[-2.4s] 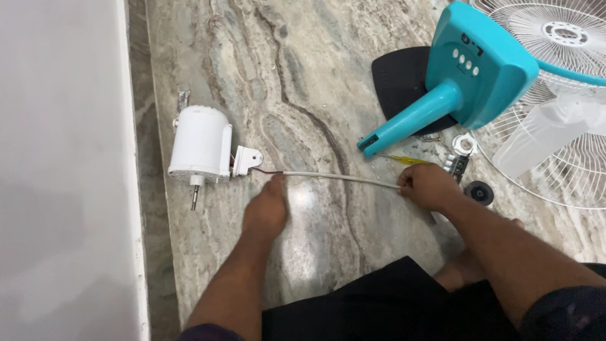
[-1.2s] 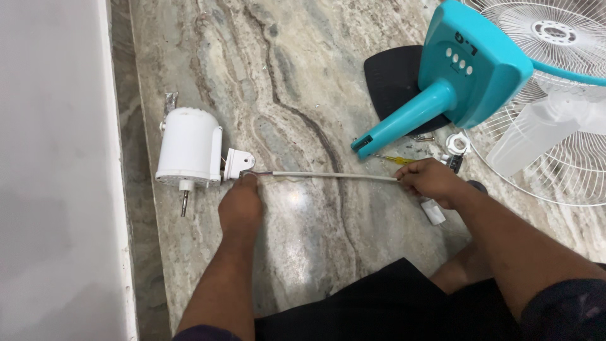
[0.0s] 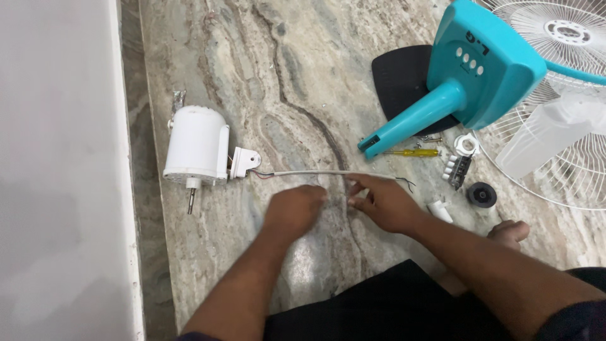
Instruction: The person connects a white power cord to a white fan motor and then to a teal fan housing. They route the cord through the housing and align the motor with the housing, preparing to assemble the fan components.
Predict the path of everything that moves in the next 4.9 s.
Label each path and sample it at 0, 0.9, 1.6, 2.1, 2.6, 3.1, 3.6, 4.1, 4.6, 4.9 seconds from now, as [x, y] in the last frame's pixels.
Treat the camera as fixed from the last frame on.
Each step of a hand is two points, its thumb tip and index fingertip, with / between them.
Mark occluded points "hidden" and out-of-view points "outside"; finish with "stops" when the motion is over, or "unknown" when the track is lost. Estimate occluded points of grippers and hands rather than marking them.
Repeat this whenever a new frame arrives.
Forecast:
left hand: [321, 199]/[324, 196] [307, 201]/[306, 202] [296, 207]/[302, 210] [285, 204]/[290, 206] [346, 226]/[339, 189] [312, 196]/[311, 196] [276, 187]/[285, 183] [261, 180]/[262, 178] [264, 169]/[265, 167] [266, 170]/[266, 170]
right hand: [352, 203]/[348, 180] [394, 158]/[397, 168] [398, 170]/[396, 170] [388, 168]/[393, 189] [360, 184]/[367, 205] [362, 191]/[372, 202] [386, 181]/[387, 175] [392, 177]/[393, 172] [389, 166]/[389, 160] [387, 165]/[387, 158]

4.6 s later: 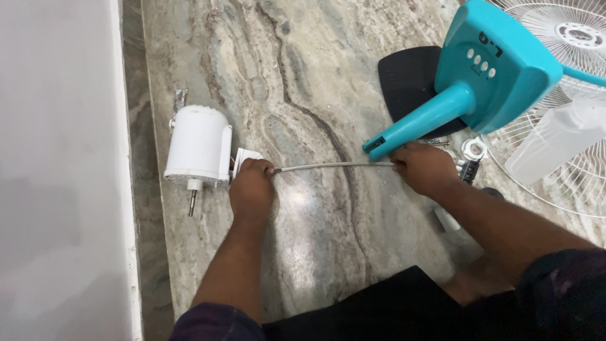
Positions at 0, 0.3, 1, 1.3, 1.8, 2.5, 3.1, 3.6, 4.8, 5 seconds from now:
white sleeved power cord: [335, 164] [337, 164] [335, 164] [333, 166] [334, 166] [333, 166] [333, 164] [333, 163] [345, 178] [345, 176]
left hand: [272, 170]/[272, 168] [273, 171]/[273, 171] [275, 172]/[273, 168] [274, 172]/[274, 169] [280, 174]/[281, 168] [273, 169]/[276, 155] [265, 178]/[267, 172] [273, 175]/[274, 169] [275, 186]/[279, 178] [279, 187]/[279, 175]
right hand: [397, 169]/[397, 163] [396, 168]/[395, 161] [385, 170]/[383, 163] [385, 170]/[383, 167] [385, 171]/[383, 167] [385, 168]/[382, 166] [386, 167]/[383, 163] [383, 168]/[380, 163] [312, 180]/[309, 176] [311, 178]/[309, 174]

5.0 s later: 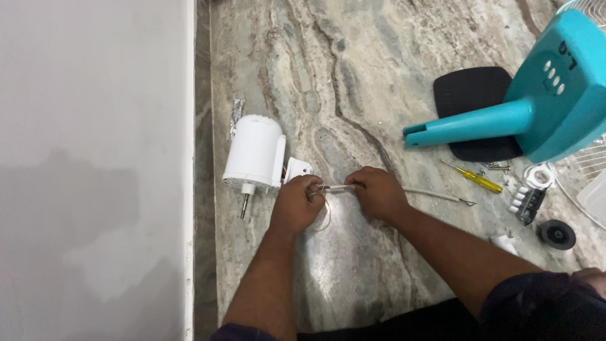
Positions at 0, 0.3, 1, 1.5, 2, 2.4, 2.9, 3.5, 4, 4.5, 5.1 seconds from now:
white sleeved power cord: [386, 189] [386, 189] [381, 191] [380, 191] [341, 184] [341, 190] [376, 186] [387, 192] [388, 182] [392, 186] [389, 189]
left hand: [319, 195]/[320, 184] [321, 193]/[320, 190] [321, 191]/[317, 175] [316, 186]/[314, 185] [319, 182]/[319, 182] [321, 187]/[322, 189] [323, 188]/[323, 185] [316, 197]/[320, 193] [314, 193]/[319, 190] [326, 202]/[316, 183] [318, 193]/[317, 193]
right hand: [351, 188]/[349, 184] [350, 190]/[347, 186] [346, 190]/[344, 185] [345, 189]/[343, 184] [345, 187]/[345, 183] [347, 191]/[345, 187] [429, 204]/[428, 194] [466, 202]/[462, 198] [461, 186]/[456, 187] [463, 186]/[459, 191] [469, 197]/[462, 200]

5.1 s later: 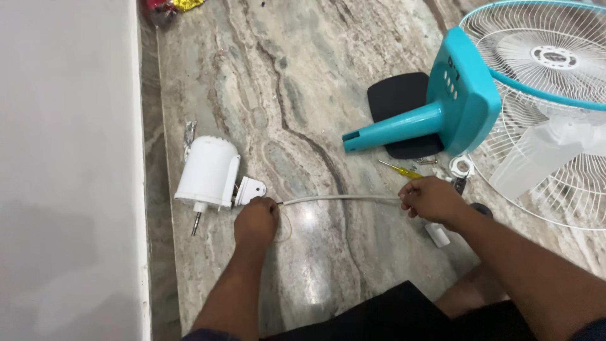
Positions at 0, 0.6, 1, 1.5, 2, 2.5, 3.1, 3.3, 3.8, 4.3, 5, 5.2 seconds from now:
white sleeved power cord: [339, 197] [339, 208] [343, 212] [336, 213] [336, 215] [339, 206] [337, 206] [337, 210] [335, 203] [332, 181] [332, 188] [333, 186]
left hand: [275, 207]/[274, 207] [305, 214]/[311, 221] [277, 214]/[287, 209] [268, 205]/[273, 206] [271, 205]/[276, 202] [273, 203]/[276, 201] [270, 201]/[274, 198] [272, 200]/[277, 198] [269, 201]/[274, 196] [264, 193]/[269, 188] [268, 192]/[270, 187] [270, 193]/[271, 188]
right hand: [408, 198]/[403, 201] [408, 202]/[403, 206] [409, 202]/[406, 206] [403, 206]/[401, 209] [402, 205]/[400, 208] [403, 199]/[400, 201] [400, 197]/[398, 199] [400, 197]/[397, 199] [399, 196]/[397, 198] [401, 169]/[396, 168] [398, 171]/[392, 169] [397, 173]/[395, 170]

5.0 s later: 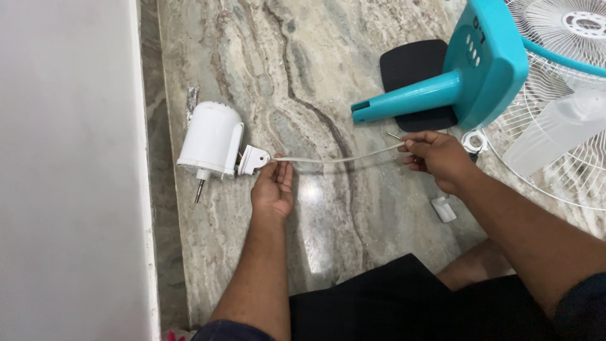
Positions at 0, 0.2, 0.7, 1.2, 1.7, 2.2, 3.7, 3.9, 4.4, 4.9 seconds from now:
white sleeved power cord: [339, 160] [341, 158] [343, 163] [341, 172] [339, 168] [338, 170] [341, 168] stops
left hand: [273, 163]/[275, 159] [274, 164]/[276, 160] [277, 173]/[268, 176] [278, 173]/[274, 170] [270, 174]/[274, 170] [270, 172]/[275, 169] [268, 171]/[274, 166] [270, 172]/[275, 166] stops
right hand: [410, 143]/[404, 141] [409, 146]/[406, 143] [412, 153]/[411, 156] [404, 176]/[397, 156] [401, 166]/[405, 166] [402, 167]/[402, 166] [403, 169]/[405, 165] stops

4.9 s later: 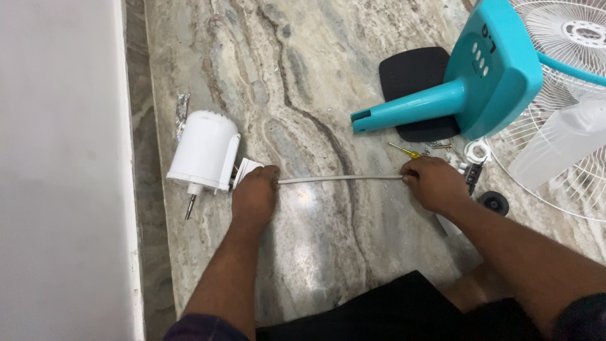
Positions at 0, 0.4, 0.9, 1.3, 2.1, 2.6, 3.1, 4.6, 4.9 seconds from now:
white sleeved power cord: [341, 177] [340, 179] [342, 182] [333, 178] [334, 170] [327, 158] [331, 160] [341, 176] [340, 175]
left hand: [274, 182]/[275, 179] [276, 185]/[275, 185] [281, 188]/[285, 179] [253, 185]/[250, 184] [232, 207]/[225, 204] [204, 160]/[206, 171] [141, 153]/[152, 165] [286, 203]/[279, 175] [287, 206]/[280, 179]
right hand: [404, 179]/[406, 176] [408, 175]/[411, 174] [409, 178]/[412, 178] [411, 180]/[410, 169] [407, 173]/[410, 168] [410, 144]/[411, 142] [417, 147]/[417, 145] [415, 174]/[416, 181] [404, 173]/[402, 161]

